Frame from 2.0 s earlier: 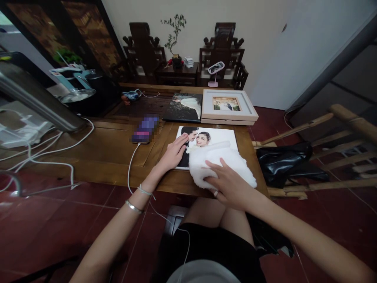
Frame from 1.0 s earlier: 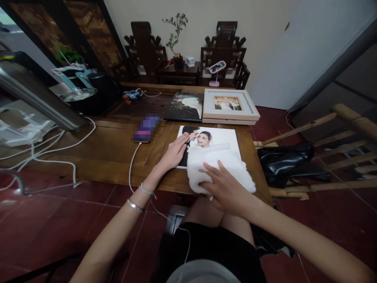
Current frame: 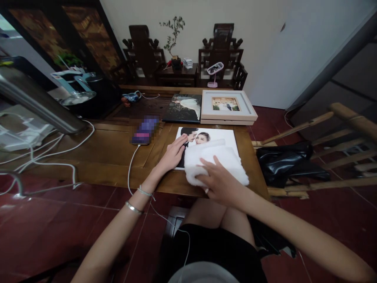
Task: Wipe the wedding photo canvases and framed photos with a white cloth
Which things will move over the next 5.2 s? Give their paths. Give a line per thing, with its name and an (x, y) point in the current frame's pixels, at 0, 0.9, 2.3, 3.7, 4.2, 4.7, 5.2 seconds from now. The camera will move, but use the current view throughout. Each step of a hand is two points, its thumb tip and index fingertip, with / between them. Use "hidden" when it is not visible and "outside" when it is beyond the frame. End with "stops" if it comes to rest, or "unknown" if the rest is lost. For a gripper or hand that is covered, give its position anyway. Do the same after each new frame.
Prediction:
white cloth: (215, 162) (198, 147) (213, 129) (237, 150) (237, 152) (234, 130) (238, 162)
left hand: (185, 146)/(190, 138) (174, 137)/(181, 129) (187, 147)/(191, 138) stops
right hand: (205, 185)/(195, 178) (189, 167)/(180, 164) (201, 128)/(201, 132) (232, 163)/(229, 164) (233, 165)/(229, 165) (225, 130)/(224, 133) (235, 178)/(228, 179)

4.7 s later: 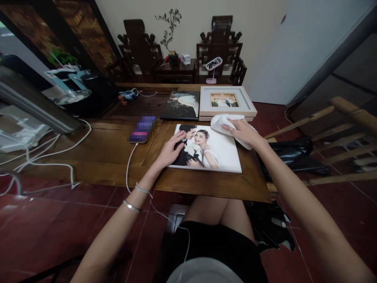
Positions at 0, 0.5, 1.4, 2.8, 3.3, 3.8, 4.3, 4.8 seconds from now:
white cloth: (233, 127) (237, 159) (233, 144) (239, 169) (224, 131) (226, 144) (224, 153) (216, 127)
right hand: (224, 127)/(223, 130) (234, 176)/(228, 176) (225, 153)/(222, 153) (238, 189)/(228, 189) (212, 137)/(210, 138) (217, 156)/(211, 156) (218, 169)/(209, 167) (205, 133)/(202, 135)

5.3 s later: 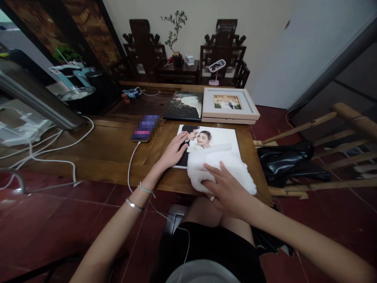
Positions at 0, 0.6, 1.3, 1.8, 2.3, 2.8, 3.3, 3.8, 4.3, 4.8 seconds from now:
white cloth: (220, 169) (214, 129) (215, 159) (214, 134) (213, 134) (213, 164) (210, 132) (209, 161) (213, 130) (194, 124)
left hand: (188, 144)/(190, 134) (188, 144)/(190, 134) (187, 144)/(190, 134) (187, 144)/(190, 134) (185, 142)/(189, 133) (186, 142)/(191, 135) (184, 138)/(188, 129) (181, 136)/(186, 129) (188, 144)/(190, 135) (188, 144)/(190, 137)
right hand: (212, 193)/(200, 188) (201, 135)/(200, 136) (205, 179)/(197, 174) (201, 141)/(198, 140) (199, 144)/(196, 141) (203, 187)/(192, 180) (197, 142)/(192, 137) (210, 182)/(198, 182) (202, 129)/(200, 132) (183, 124)/(185, 129)

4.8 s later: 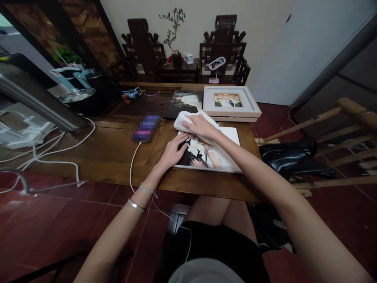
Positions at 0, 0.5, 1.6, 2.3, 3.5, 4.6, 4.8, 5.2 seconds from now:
white cloth: (195, 123) (240, 131) (237, 132) (238, 143) (237, 147) (237, 160) (231, 137) (232, 128)
right hand: (183, 123)/(186, 128) (229, 134)/(228, 137) (227, 135)/(225, 138) (229, 151)/(227, 152) (227, 156)/(224, 157) (231, 177)/(225, 177) (222, 147)/(221, 148) (222, 132)/(222, 135)

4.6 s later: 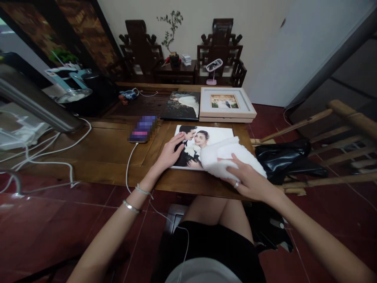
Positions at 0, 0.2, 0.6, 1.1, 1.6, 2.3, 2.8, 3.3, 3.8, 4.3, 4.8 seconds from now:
white cloth: (232, 160) (227, 138) (227, 129) (229, 167) (223, 128) (221, 165) (217, 127) (219, 158) (215, 137) (213, 135) (210, 156)
right hand: (226, 177)/(220, 177) (218, 147)/(217, 148) (218, 133)/(217, 136) (224, 187)/(216, 186) (211, 130)/(211, 133) (214, 186)/(205, 183) (206, 133)/(204, 134) (213, 182)/(204, 177) (203, 145)/(202, 144) (199, 144)/(197, 143) (201, 176)/(194, 173)

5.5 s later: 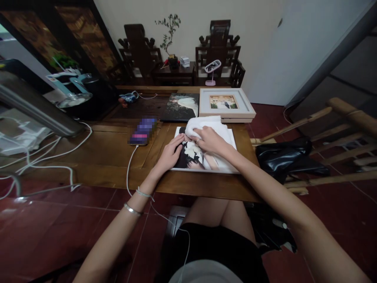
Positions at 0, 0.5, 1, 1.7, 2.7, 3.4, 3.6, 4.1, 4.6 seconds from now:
white cloth: (208, 130) (215, 160) (205, 136) (212, 142) (211, 128) (229, 157) (229, 145) (232, 128) (241, 173)
left hand: (183, 145)/(188, 137) (183, 145)/(188, 137) (177, 138)/(184, 133) (186, 144)/(187, 135) (188, 149)/(190, 139) (188, 147)/(190, 139) stops
right hand: (194, 137)/(193, 137) (212, 182)/(202, 179) (192, 145)/(188, 142) (206, 153)/(208, 157) (202, 130)/(202, 133) (223, 174)/(222, 177) (223, 156)/(222, 159) (224, 127)/(223, 128) (240, 196)/(236, 200)

